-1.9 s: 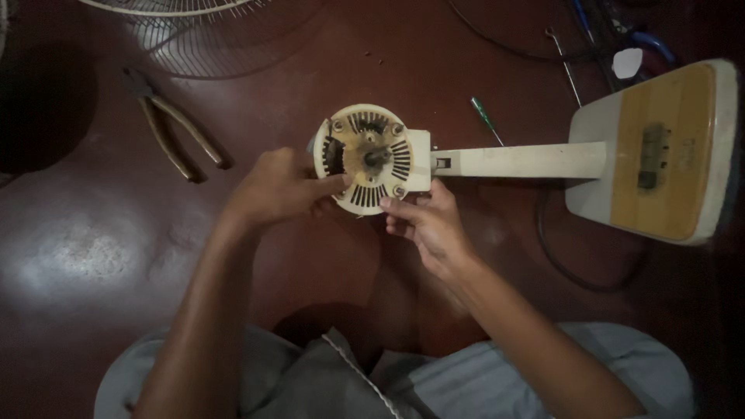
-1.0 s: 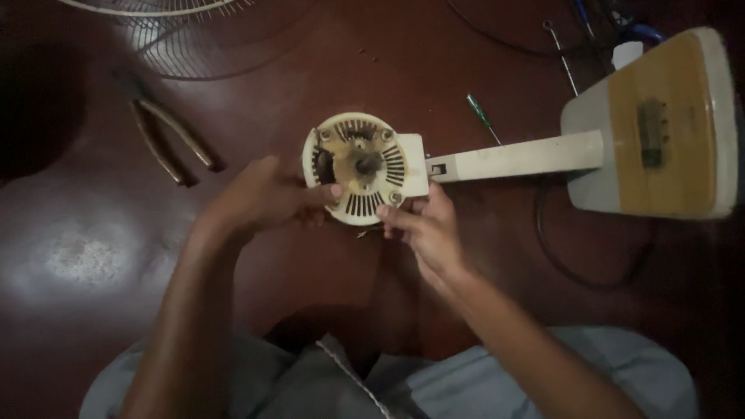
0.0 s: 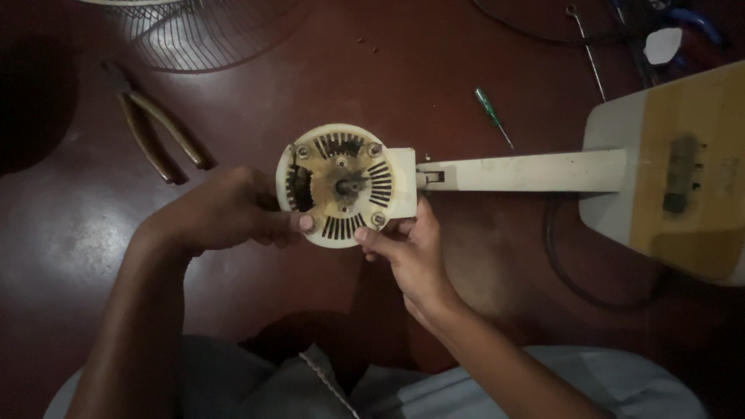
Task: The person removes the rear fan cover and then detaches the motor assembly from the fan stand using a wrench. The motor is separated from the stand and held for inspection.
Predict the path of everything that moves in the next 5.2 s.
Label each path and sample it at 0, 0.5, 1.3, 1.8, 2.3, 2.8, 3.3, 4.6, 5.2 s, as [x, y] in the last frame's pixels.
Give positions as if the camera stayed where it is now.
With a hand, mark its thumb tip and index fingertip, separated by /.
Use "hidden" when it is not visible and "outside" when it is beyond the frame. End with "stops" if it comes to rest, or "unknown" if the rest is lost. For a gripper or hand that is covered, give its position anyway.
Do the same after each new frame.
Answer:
cream vented plastic motor cover: [340, 186] [342, 186] [342, 184] [337, 188] [331, 191] [323, 201] [332, 198] [309, 116] outside
grey metal fan motor: hidden hidden hidden hidden hidden hidden [313, 212] [345, 197] [345, 197]
left hand: [317, 226]/[293, 228] [316, 249]/[305, 222] [307, 248]/[293, 199] [330, 259]/[312, 135] [331, 238]/[317, 140] [329, 247]/[302, 139] [326, 257]/[300, 137] [260, 131]/[282, 104] [197, 80]/[229, 76]
right hand: [356, 230]/[379, 201] [350, 238]/[389, 203] [345, 235]/[387, 179] [341, 278]/[334, 140] [334, 258]/[293, 145] [351, 268]/[281, 159] [350, 277]/[299, 148] [324, 186]/[375, 39] [462, 12]/outside

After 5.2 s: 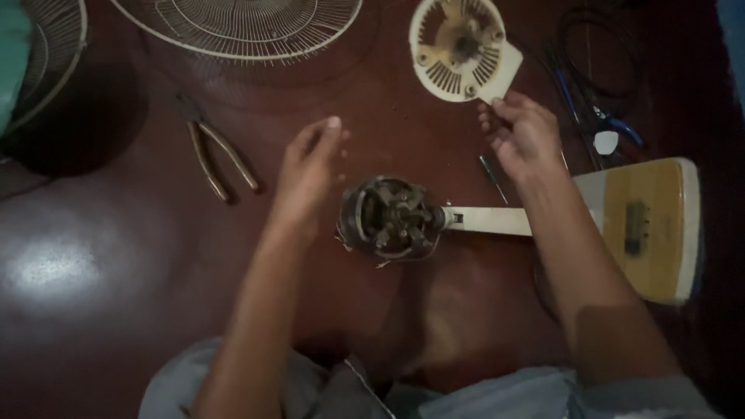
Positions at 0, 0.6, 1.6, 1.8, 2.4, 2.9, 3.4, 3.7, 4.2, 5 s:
cream vented plastic motor cover: [460, 48] [428, 85] [421, 79] [421, 79] [421, 79] [416, 76] [394, 87] [392, 93] stops
left hand: [336, 121]/[335, 121] [333, 130]/[333, 132] [350, 133]/[353, 132] [351, 130]/[356, 131] [354, 138]/[355, 136] [358, 141]/[358, 139] [358, 140]/[359, 136] [358, 141]/[359, 138] [357, 138]/[358, 138] [360, 150]/[358, 137]
right hand: [496, 103]/[493, 94] [450, 115]/[450, 113] [407, 121]/[396, 107] [415, 124]/[411, 121] [480, 130]/[477, 130] [431, 112]/[453, 103] [417, 123]/[425, 111] [426, 112]/[427, 111] [417, 113]/[417, 105] [486, 220]/[484, 213]

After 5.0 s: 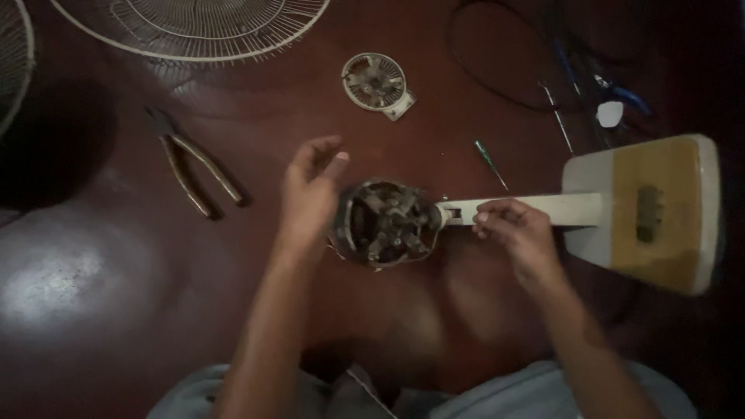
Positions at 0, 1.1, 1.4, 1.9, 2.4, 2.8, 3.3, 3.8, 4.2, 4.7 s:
cream fan stand with yellow base: [615, 211] [609, 215] [608, 215] [606, 216] [607, 218] [607, 216] [603, 219] stops
left hand: [342, 155]/[339, 140] [326, 199]/[333, 190] [328, 202]/[337, 190] [326, 212]/[339, 188] [331, 193]/[335, 189] [330, 184]/[322, 195] [329, 184]/[325, 192] stops
right hand: [484, 214]/[481, 207] [463, 219]/[459, 214] [461, 220]/[457, 215] [457, 223]/[453, 218] [456, 224]/[453, 217] [457, 220]/[453, 213] [416, 262]/[423, 251] [420, 260]/[423, 253] [448, 231]/[449, 226] [449, 231]/[451, 227]

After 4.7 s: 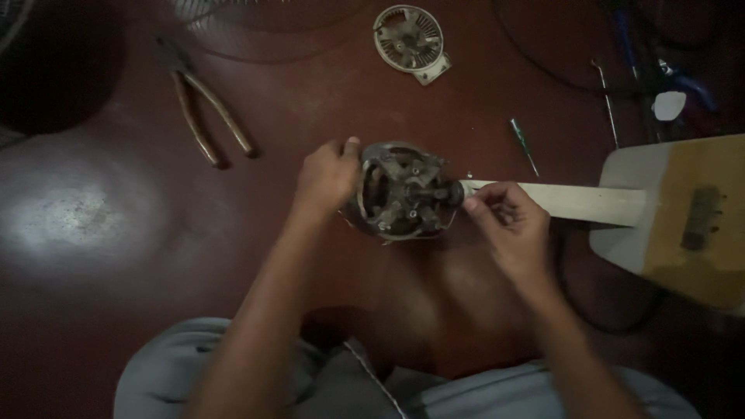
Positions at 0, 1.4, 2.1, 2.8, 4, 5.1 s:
grey metal fan motor: [400, 191] [401, 189] [402, 192] [400, 195] [402, 195] [394, 172]
cream fan stand with yellow base: [650, 211] [646, 206] [646, 207] [652, 207] [656, 211] [664, 267]
left hand: [353, 138]/[346, 151] [352, 137]/[339, 161] [353, 141]/[343, 168] [357, 142]/[343, 164] [358, 143]/[341, 162] [354, 88]/[352, 112]
right hand: [470, 202]/[473, 197] [457, 217]/[471, 172] [456, 218]/[467, 174] [473, 210]/[480, 182] [499, 218]/[491, 195] [488, 181]/[515, 163]

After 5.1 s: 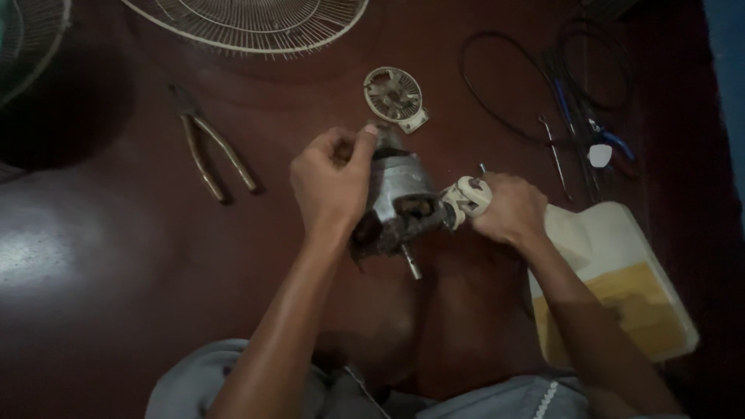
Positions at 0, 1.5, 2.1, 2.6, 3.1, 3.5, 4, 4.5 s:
grey metal fan motor: [396, 196] [542, 152] outside outside outside outside outside outside
cream fan stand with yellow base: [594, 268] [662, 315] [598, 364] [574, 396] [573, 392] outside [523, 346] [521, 330]
left hand: [370, 132]/[363, 148] [424, 200]/[452, 115] outside/[668, 158] outside outside outside outside outside
right hand: [464, 207]/[484, 193] [587, 174]/[629, 173] [584, 198]/[608, 192] [557, 210]/[573, 194] [554, 239]/[564, 211] [521, 311]/[533, 285] [491, 299]/[495, 277] [484, 307]/[486, 283]

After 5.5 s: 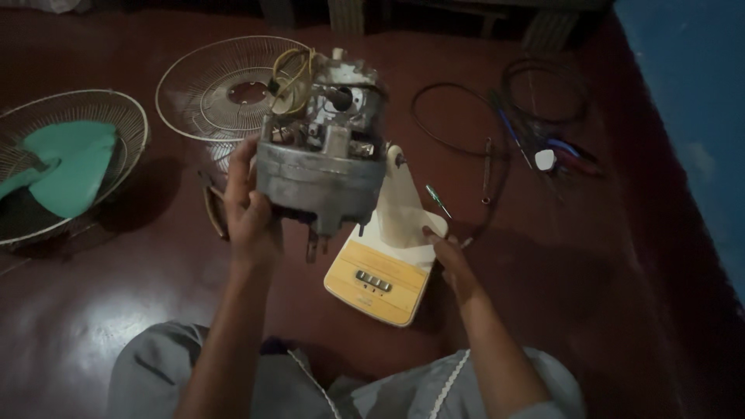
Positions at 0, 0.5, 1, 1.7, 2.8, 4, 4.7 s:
grey metal fan motor: [324, 157] [320, 159] [330, 165] [303, 156] [255, 174] [221, 186] [223, 179]
cream fan stand with yellow base: [388, 254] [398, 257] [403, 259] [406, 261] [386, 256] [397, 240] [396, 237]
black power cord: [495, 200] [495, 200] [495, 200] [495, 200] [495, 200] [525, 212] [601, 234]
left hand: [252, 197]/[257, 135] [245, 173]/[261, 134] [378, 211]/[350, 190] [406, 165]/[393, 159] [391, 169]/[385, 160] [371, 167]/[366, 156] [373, 159]/[366, 149]
right hand: [433, 235]/[425, 230] [430, 236]/[441, 241] [438, 238]/[452, 240] [436, 241]/[450, 242] [437, 240]/[423, 245] [456, 245]/[455, 243] [514, 219]/[527, 226]

